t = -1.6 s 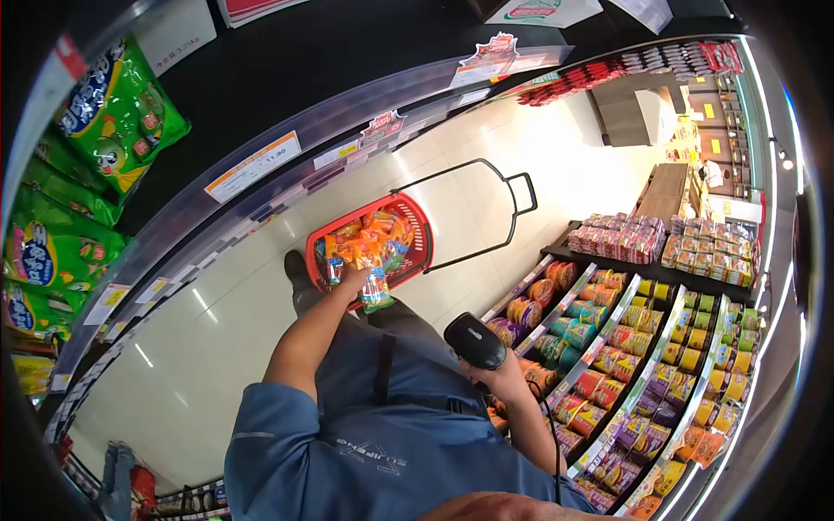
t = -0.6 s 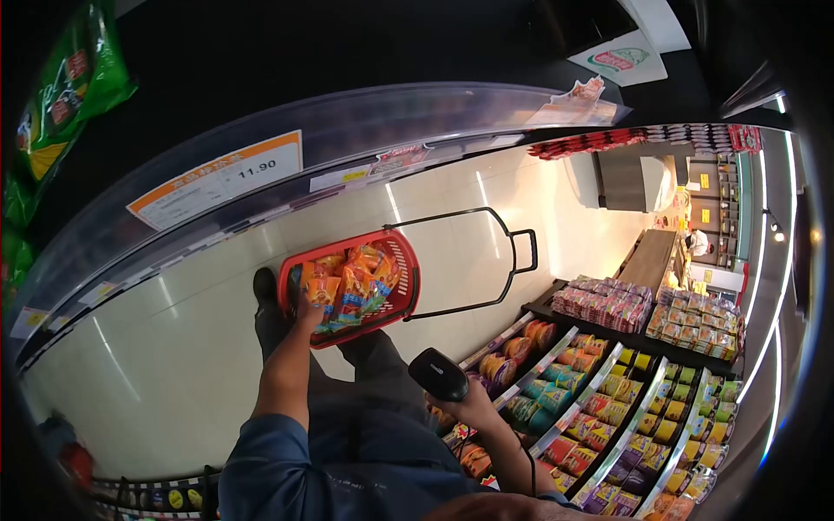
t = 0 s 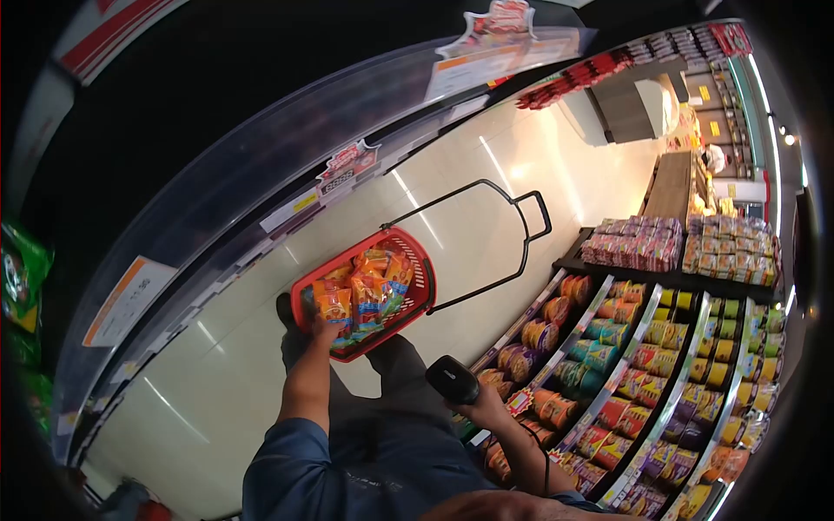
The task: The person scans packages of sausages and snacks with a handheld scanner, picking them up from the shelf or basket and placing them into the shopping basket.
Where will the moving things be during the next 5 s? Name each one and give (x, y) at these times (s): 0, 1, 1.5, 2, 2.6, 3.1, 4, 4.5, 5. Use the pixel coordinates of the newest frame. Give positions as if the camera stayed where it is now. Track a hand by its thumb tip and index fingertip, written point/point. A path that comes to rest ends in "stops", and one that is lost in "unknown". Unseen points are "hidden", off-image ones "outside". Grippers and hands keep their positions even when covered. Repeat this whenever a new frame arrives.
black handheld barcode scanner: (453, 380) (484, 360) (526, 392) (515, 432) (472, 476) (513, 437) (545, 408) (552, 389) (568, 402)
orange sausage pack with lion picture: (332, 307) (378, 316) (474, 340) (474, 401) (429, 451) (447, 409) (468, 396) (485, 379) (489, 391)
left hand: (345, 323)/(329, 314) (374, 321)/(370, 307) (475, 333)/(478, 294) (480, 424)/(481, 373) (442, 441)/(445, 410) (470, 444)/(460, 410) (506, 432)/(491, 389) (520, 413)/(503, 376) (519, 430)/(513, 383)
right hand: (446, 404)/(453, 388) (476, 390)/(478, 370) (507, 438)/(511, 358) (487, 472)/(497, 405) (440, 513)/(454, 445) (496, 479)/(494, 410) (534, 449)/(529, 394) (542, 434)/(527, 382) (553, 448)/(532, 384)

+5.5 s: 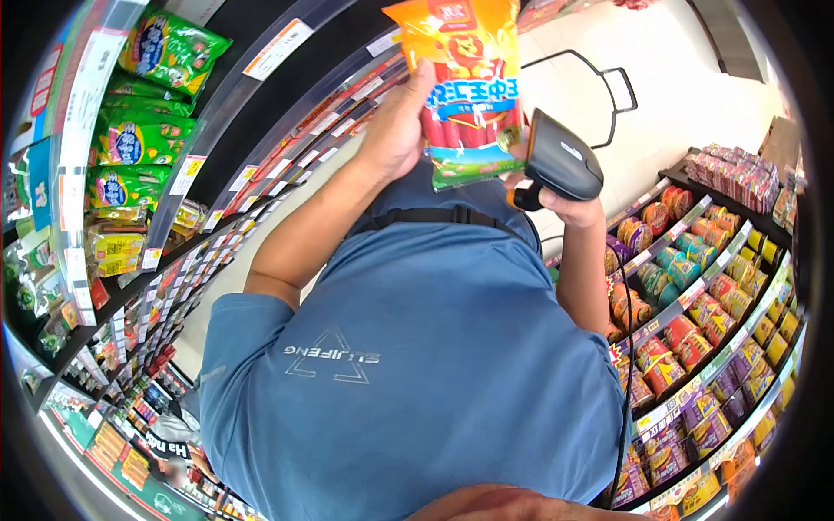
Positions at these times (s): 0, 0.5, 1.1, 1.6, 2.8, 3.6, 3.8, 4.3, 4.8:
black handheld barcode scanner: (562, 156) (572, 178) (565, 155) (545, 167) (539, 147) (538, 143) (538, 142) stops
orange sausage pack with lion picture: (465, 89) (505, 116) outside outside outside outside outside outside outside
left hand: (419, 58)/(462, 61) (507, 164)/(506, 134) outside outside outside outside outside outside outside
right hand: (542, 199)/(531, 127) (553, 214)/(547, 157) (541, 187)/(528, 126) (520, 198)/(531, 151) (528, 175)/(530, 136) (531, 173)/(530, 136) (531, 171)/(530, 134) (531, 168)/(532, 131) (534, 163)/(533, 130)

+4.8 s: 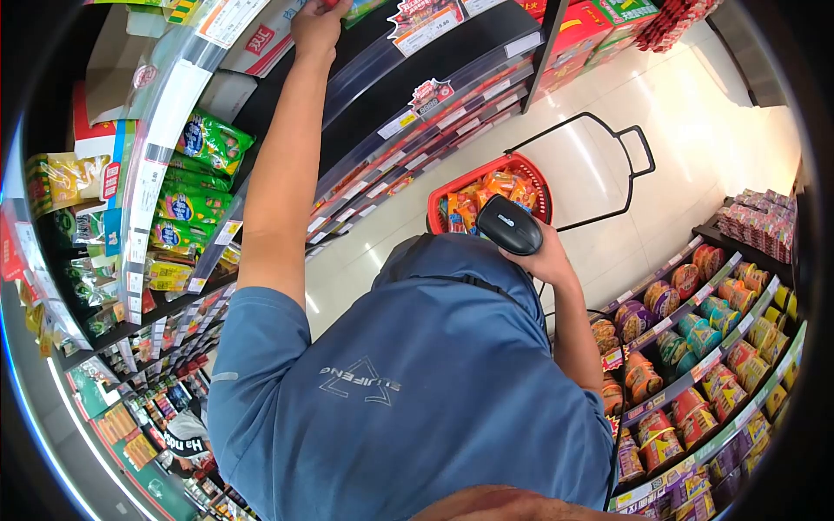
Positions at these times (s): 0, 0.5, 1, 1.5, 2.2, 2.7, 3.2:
black handheld barcode scanner: (508, 225) (508, 230) (507, 234) (504, 238) (530, 217) (441, 218) (374, 209)
orange sausage pack with lion picture: (352, 7) (351, 11) (333, 25) (310, 45) (437, 190) (381, 204) (316, 200)
left hand: outside outside outside (286, 22)/(282, 13) (425, 227)/(425, 202) (367, 247)/(365, 214) (299, 232)/(304, 193)
right hand: (503, 251)/(508, 218) (505, 257)/(509, 222) (504, 260)/(508, 226) (501, 263)/(505, 230) (499, 244)/(498, 205) (416, 246)/(426, 202) (356, 236)/(364, 201)

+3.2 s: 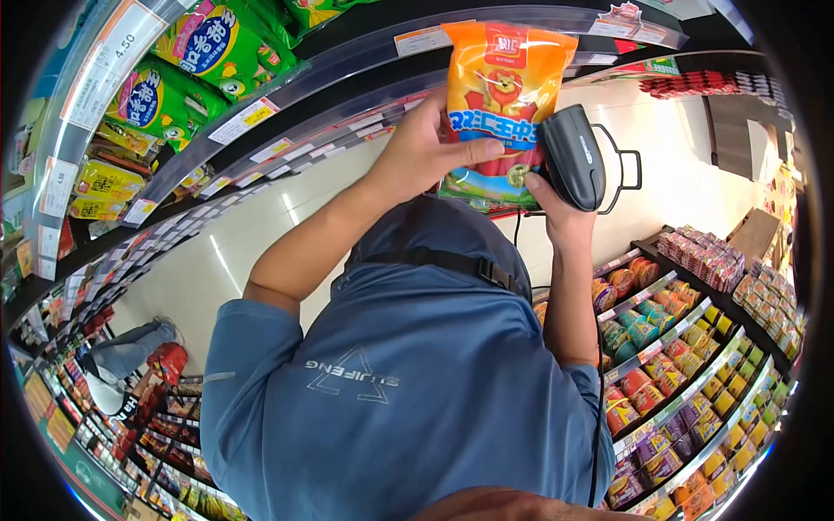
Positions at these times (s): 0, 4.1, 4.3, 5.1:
black handheld barcode scanner: (571, 158) hidden (558, 177) (563, 110)
orange sausage pack with lion picture: (499, 115) hidden outside (525, 58)

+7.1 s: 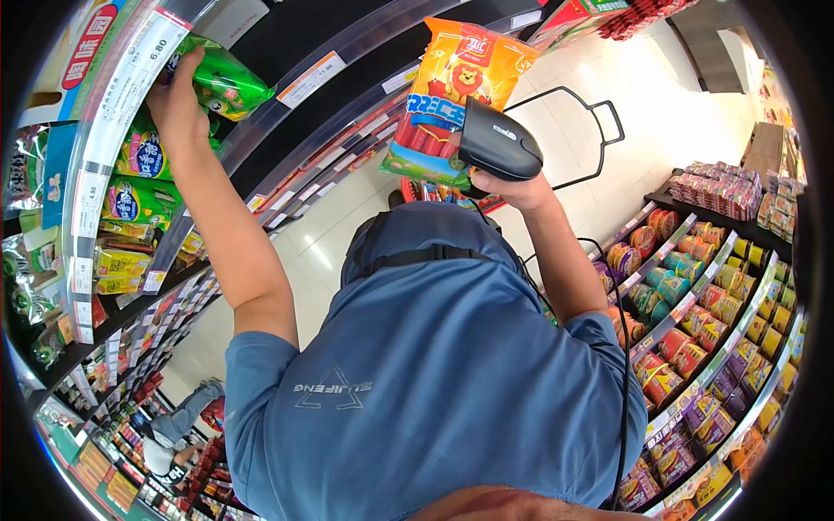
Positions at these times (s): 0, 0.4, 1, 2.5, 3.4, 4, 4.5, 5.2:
black handheld barcode scanner: (499, 141) (486, 124) (335, 75) (265, 61) (265, 70) (276, 147) (300, 126) (263, 144)
orange sausage pack with lion picture: (453, 104) (440, 94) (311, 72) hidden hidden (227, 77) stops
green corn sausage pack: (222, 81) (192, 111) (257, 211) (256, 118) (209, 135) (221, 128) (246, 120) (214, 141)
left hand: (198, 43)/(168, 40) (159, 60)/(195, 45) (239, 124)/(273, 113) (198, 83)/(212, 68) (157, 128)/(171, 116) (156, 167)/(168, 152) (157, 167)/(121, 181) (180, 156)/(126, 172)
right hand: (472, 184)/(467, 124) (462, 170)/(452, 108) (343, 126)/(315, 82) (205, 48)/(195, 43) (267, 108)/(246, 75) (285, 197)/(261, 143) (295, 175)/(284, 136) (269, 192)/(246, 146)

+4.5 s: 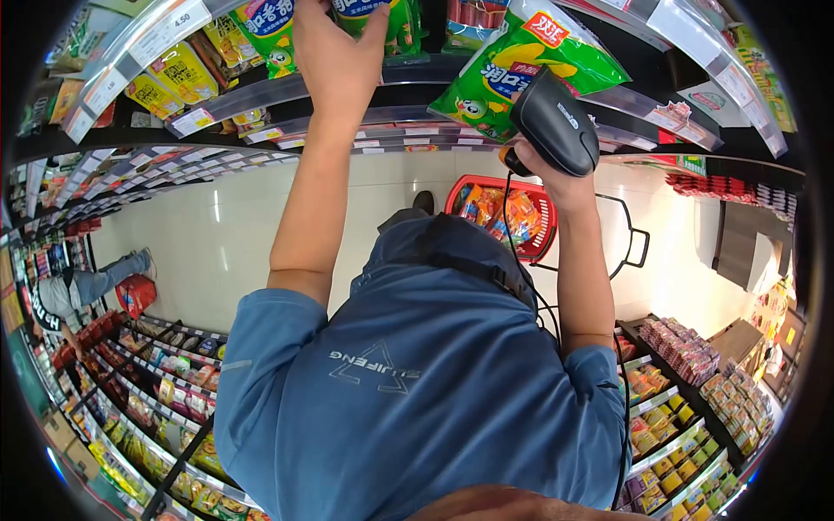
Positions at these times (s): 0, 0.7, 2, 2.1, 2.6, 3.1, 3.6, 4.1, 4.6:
black handheld barcode scanner: (555, 124) (522, 107) (543, 29) (542, 32) (629, 65) (649, 70) (593, 42) (578, 42) (540, 35)
orange sausage pack with lion picture: (477, 18) (477, 18) (482, 17) (484, 18) (571, 28) (591, 31) (537, 16) (525, 21) (494, 18)
green corn sausage pack: (524, 76) (480, 58) (377, 84) (380, 80) (505, 28) (478, 1) hidden hidden hidden
left hand: (377, 11)/outside (395, 26)/outside (359, 84)/(352, 64) (358, 82)/(352, 62) (492, 12)/outside outside outside outside outside
right hand: (515, 150)/(529, 114) (480, 142)/(493, 88) outside (522, 0)/outside (629, 45)/(624, 25) (651, 52)/(649, 31) (604, 17)/outside (577, 14)/outside outside

